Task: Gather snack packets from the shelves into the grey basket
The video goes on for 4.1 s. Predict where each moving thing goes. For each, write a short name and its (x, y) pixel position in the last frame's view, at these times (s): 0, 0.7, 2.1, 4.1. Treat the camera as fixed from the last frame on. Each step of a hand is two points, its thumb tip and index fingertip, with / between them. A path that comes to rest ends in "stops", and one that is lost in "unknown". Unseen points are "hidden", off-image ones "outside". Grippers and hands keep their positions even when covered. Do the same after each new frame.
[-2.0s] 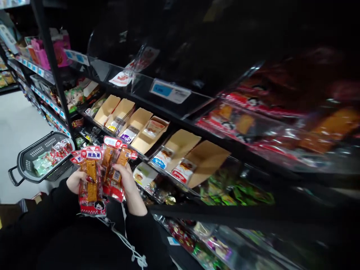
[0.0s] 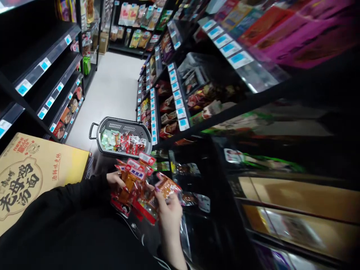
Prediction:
bunch of red snack packets: (129, 187) (121, 180) (124, 181) (124, 181)
red-edged orange snack packet: (156, 198) (165, 185) (153, 174) hidden
left hand: (124, 190)/(131, 184) (115, 183)/(123, 180) (117, 181)/(123, 180) (120, 183)/(136, 177)
right hand: (153, 187)/(155, 186) (172, 175)/(166, 175) (156, 167)/(157, 162) (189, 178)/(184, 181)

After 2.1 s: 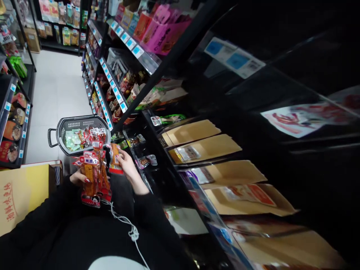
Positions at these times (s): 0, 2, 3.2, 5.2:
bunch of red snack packets: (93, 178) (92, 178) (94, 185) (93, 184)
red-edged orange snack packet: hidden hidden (101, 158) (96, 137)
left hand: (87, 181)/(92, 177) (88, 182)/(101, 169) (94, 189)/(102, 179) (93, 190)/(102, 181)
right hand: (115, 152)/(115, 147) (135, 152)/(133, 155) (103, 162)/(103, 159) (99, 132)/(97, 133)

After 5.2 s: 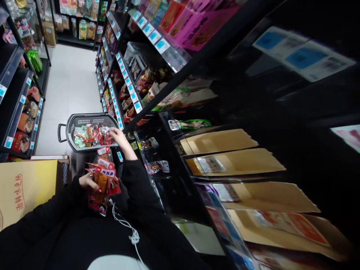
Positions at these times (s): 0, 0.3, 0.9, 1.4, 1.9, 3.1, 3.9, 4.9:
bunch of red snack packets: (100, 186) (102, 188) (99, 186) (98, 184) (99, 187) (97, 173) (97, 174) (100, 177)
red-edged orange snack packet: hidden hidden (132, 158) (149, 165) (118, 161) hidden hidden hidden
red-edged orange snack packet: hidden hidden hidden hidden hidden (109, 175) (151, 174) (106, 137)
left hand: (99, 192)/(109, 184) (100, 194)/(108, 185) (98, 191)/(112, 187) (97, 187)/(110, 181) (97, 189)/(110, 186) (106, 169)/(107, 164) (105, 170)/(106, 167) (107, 173)/(109, 170)

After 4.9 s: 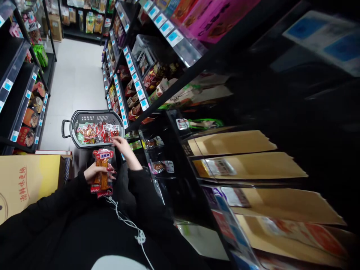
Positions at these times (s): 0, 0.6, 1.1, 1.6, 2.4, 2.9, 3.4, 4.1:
bunch of red snack packets: (102, 173) (101, 175) (100, 171) (98, 170) (102, 172) (102, 172) (103, 172) (101, 166)
red-edged orange snack packet: hidden hidden (120, 164) (152, 173) (122, 137) hidden hidden hidden
left hand: (109, 170)/(111, 168) (108, 162)/(111, 164) (107, 160)/(109, 166) (106, 162)/(108, 166) (109, 170)/(113, 169) (102, 157)/(113, 166) (99, 155)/(114, 165) (98, 153)/(109, 157)

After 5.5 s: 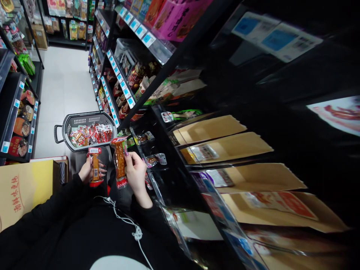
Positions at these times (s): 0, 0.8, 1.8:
bunch of red snack packets: (95, 167) (99, 167) (108, 156)
red-edged orange snack packet: (120, 161) (100, 139) hidden
left hand: (90, 155)/(101, 158) (103, 165)/(104, 161) (103, 165)/(106, 165)
right hand: (126, 153)/(126, 161) (105, 139)/(105, 145) (107, 145)/(107, 145)

